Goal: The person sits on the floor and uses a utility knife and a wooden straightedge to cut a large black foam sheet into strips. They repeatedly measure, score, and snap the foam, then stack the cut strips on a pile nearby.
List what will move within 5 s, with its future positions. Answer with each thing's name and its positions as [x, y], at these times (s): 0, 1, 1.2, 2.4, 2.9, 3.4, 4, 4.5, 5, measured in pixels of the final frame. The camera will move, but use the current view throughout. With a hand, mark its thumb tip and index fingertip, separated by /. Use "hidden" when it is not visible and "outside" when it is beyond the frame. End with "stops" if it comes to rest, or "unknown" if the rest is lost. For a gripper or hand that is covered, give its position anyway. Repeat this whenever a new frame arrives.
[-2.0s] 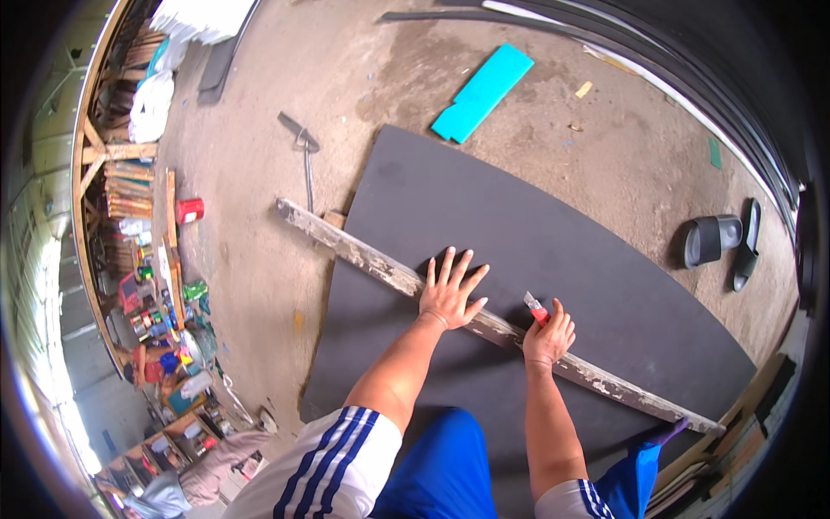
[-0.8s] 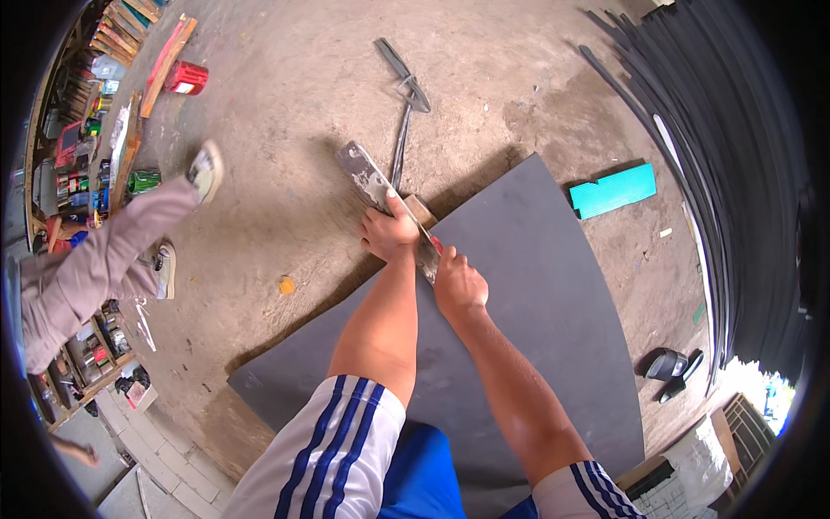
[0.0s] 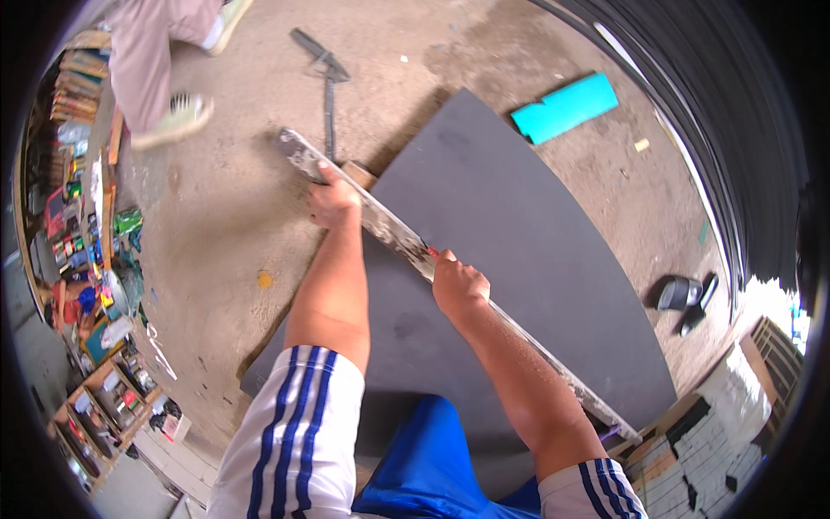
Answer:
long worn wooden straightedge: [499, 315] [411, 309] [419, 316] [482, 324] [474, 330] [466, 330] [451, 336] [434, 338] [438, 338]
red utility knife: [434, 253] [575, 387] [587, 395] [573, 380] [574, 382] [590, 397] [608, 416] [624, 431] [632, 439]
left hand: [322, 162]/[320, 188] [279, 138]/[275, 160] [269, 135]/[267, 149] [551, 337]/[559, 313] [550, 338]/[558, 315] [544, 334]/[555, 313] [537, 330]/[544, 307] [529, 327]/[533, 302] [534, 329]/[537, 303]
right hand: [448, 279]/[453, 271] [582, 403]/[585, 394] [593, 410]/[596, 402] [574, 391]/[576, 384] [575, 392]/[577, 386] [592, 408]/[593, 401] [611, 424]/[613, 420] [626, 439]/[627, 435] [633, 446]/[631, 446]

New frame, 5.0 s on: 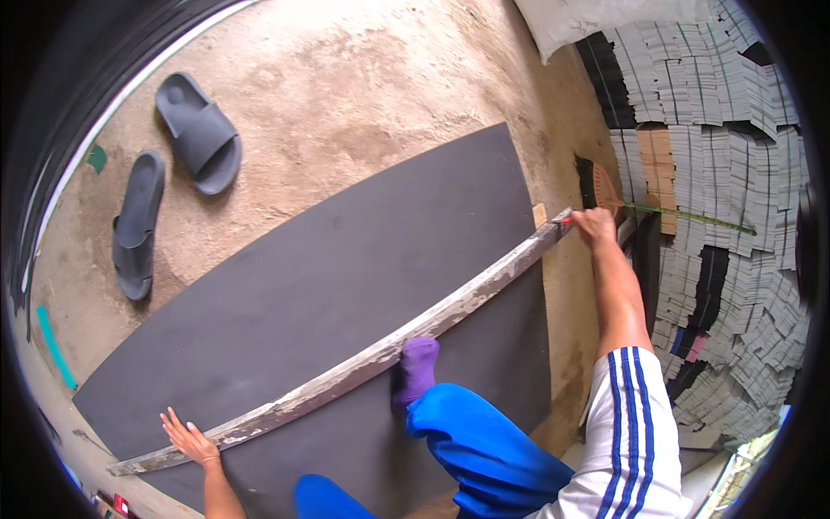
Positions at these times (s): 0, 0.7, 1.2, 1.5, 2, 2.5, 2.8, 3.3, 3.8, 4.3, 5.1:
long worn wooden straightedge: [305, 398] [310, 348] [297, 366] [283, 350] [301, 360] [228, 405] stops
red utility knife: [567, 221] [328, 331] [270, 374] [267, 362] [299, 392] [161, 415] [149, 444] [125, 457] [122, 453] [131, 451] [122, 454]
left hand: [188, 423]/[167, 410] [204, 407]/[177, 393] [212, 409]/[183, 396] [206, 403]/[180, 390] [242, 425]/[209, 416] [171, 439]/[156, 419] [130, 447]/[125, 449] [129, 445]/[129, 450] [132, 453]/[132, 453] stops
right hand: [581, 224]/[580, 224] [346, 339]/[347, 335] [281, 372]/[284, 369] [279, 364]/[282, 361] [312, 394]/[313, 390] [171, 424]/[168, 411] [156, 450]/[151, 439] [130, 459]/[120, 452] [129, 453]/[121, 451] [138, 452]/[127, 448] [128, 455]/[121, 451]

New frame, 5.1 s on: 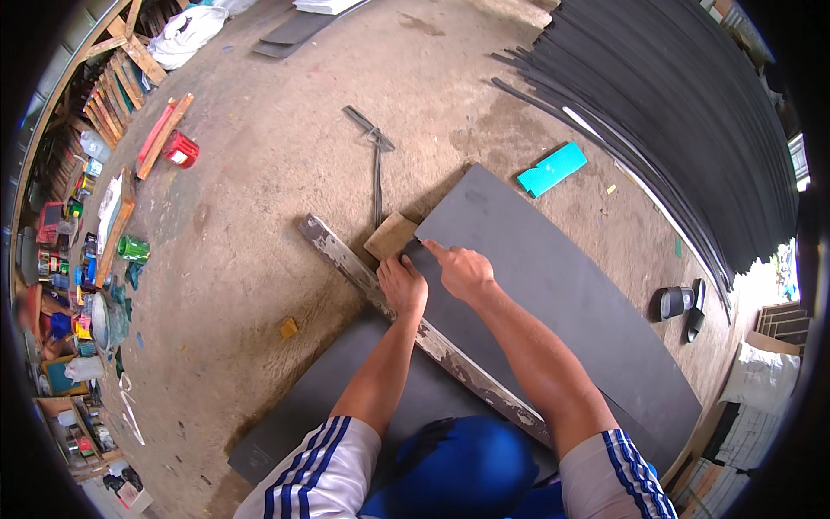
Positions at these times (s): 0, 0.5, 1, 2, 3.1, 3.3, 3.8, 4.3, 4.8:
red utility knife: [429, 245] [515, 317] [529, 323] [559, 356] [592, 386] [613, 403] [618, 405] [615, 406] [645, 429]
left hand: [405, 257]/[397, 254] [422, 242]/[400, 246] [487, 298]/[469, 300] [478, 294]/[465, 299] [521, 357]/[516, 334] [526, 356]/[509, 332] [586, 408]/[576, 389] stops
right hand: [447, 264]/[429, 243] [534, 340]/[517, 313] [545, 342]/[537, 321] [574, 373]/[561, 351] [603, 397]/[591, 381] [622, 414]/[612, 399] [625, 415]/[620, 403] [622, 417]/[615, 403] [651, 438]/[646, 426]

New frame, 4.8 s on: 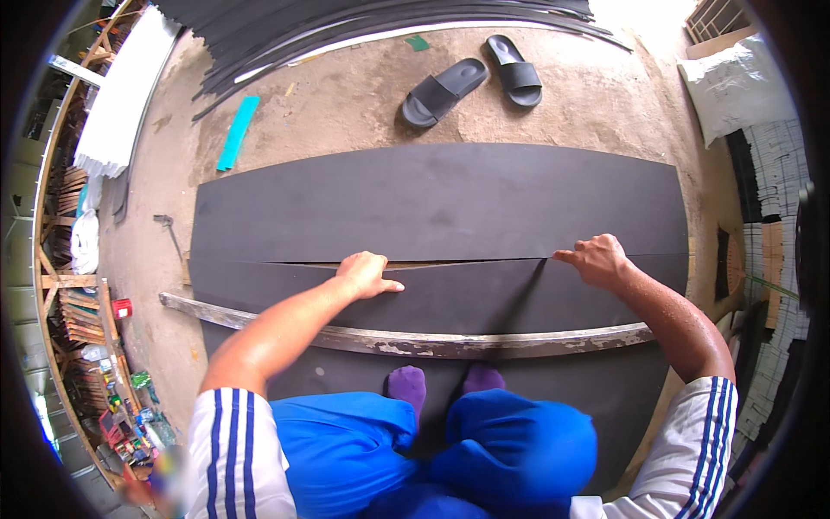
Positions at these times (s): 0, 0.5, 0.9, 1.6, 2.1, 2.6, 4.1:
red utility knife: [559, 256] [604, 271] [548, 261] [550, 262] [619, 256] [612, 257] [666, 256]
left hand: [401, 292]/[376, 276] [514, 294]/[493, 272] [513, 287]/[495, 267] [506, 287]/[486, 270] [503, 287]/[482, 270] [559, 286]/[537, 272] [609, 284]/[589, 270]
right hand: [581, 262]/[560, 251] [625, 281]/[618, 270] [563, 270]/[539, 254] [556, 267]/[548, 261] [626, 264]/[612, 255] [616, 265]/[594, 255] [665, 261]/[665, 262]

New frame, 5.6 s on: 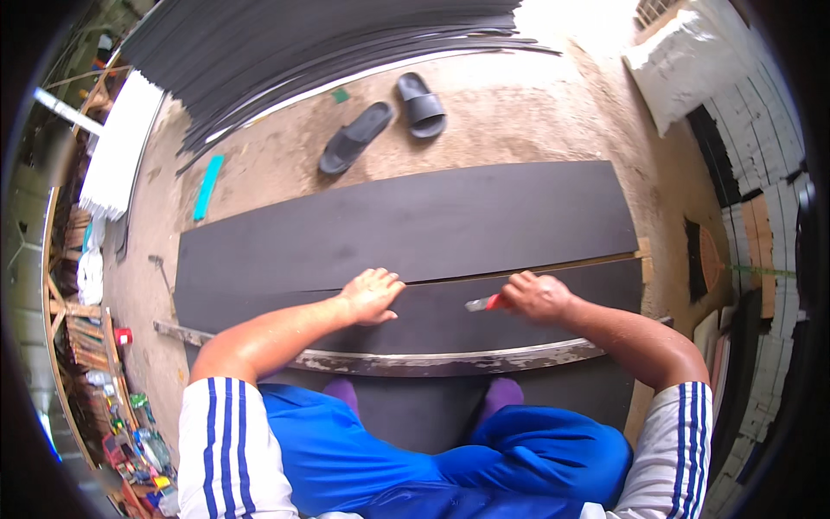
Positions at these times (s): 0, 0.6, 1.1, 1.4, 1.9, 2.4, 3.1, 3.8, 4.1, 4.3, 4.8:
red utility knife: [490, 302] [398, 345] [398, 345] [398, 345] [398, 345] [398, 345] [398, 345] [398, 345] [398, 345] [398, 345] hidden
cut black foam strip: [376, 230] [376, 230] [375, 224] [357, 205] [356, 171] [367, 203] [358, 299] [279, 182] [239, 120] [218, 99] [164, 81]
left hand: [399, 317]/[404, 284] [354, 318]/[342, 286] [354, 322]/[342, 289] [347, 314]/[338, 281] [257, 224]/[263, 212] [254, 228]/[273, 210] [207, 341]/[232, 313] unknown
right hand: [510, 305]/[514, 294] [407, 286]/[410, 271] [420, 274]/[405, 248] [402, 230]/[395, 216] [420, 177]/[412, 167] [461, 194]/[456, 174] [585, 289]/[547, 261] unknown

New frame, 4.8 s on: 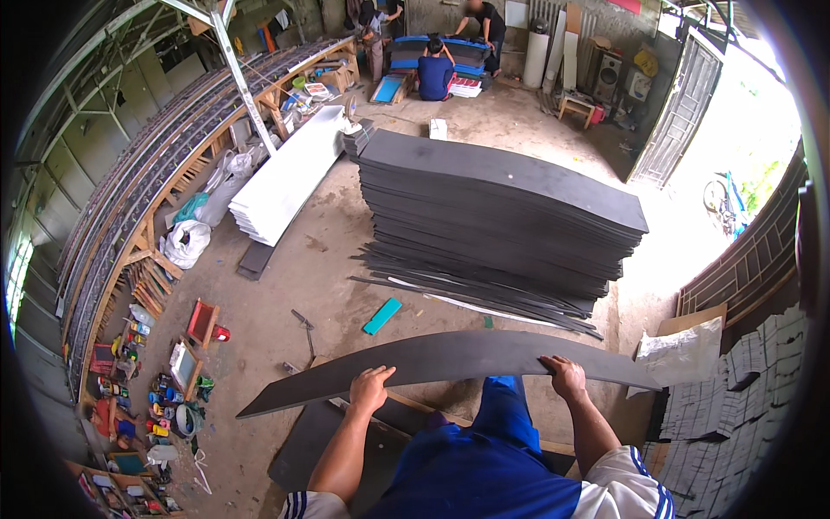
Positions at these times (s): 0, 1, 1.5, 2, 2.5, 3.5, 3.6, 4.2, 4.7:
cut black foam strip: [467, 353] [492, 207] [503, 145] [495, 160] [517, 188] [505, 192] [505, 193] [510, 193] [522, 197]
left hand: [381, 386]/[394, 367] [393, 237]/[407, 216] [423, 149]/[437, 141] [450, 176]/[460, 162] [445, 203]/[454, 186] [452, 205]/[461, 188] [452, 206]/[461, 189] [452, 206]/[457, 191] [447, 205]/[453, 190]
right hand: [556, 371]/[542, 357] [599, 243]/[593, 228] [602, 188]/[594, 173] [590, 194]/[581, 182] [578, 223]/[573, 209] [583, 235]/[577, 219] [582, 235]/[577, 219] [570, 238]/[574, 217] [568, 234]/[570, 214]

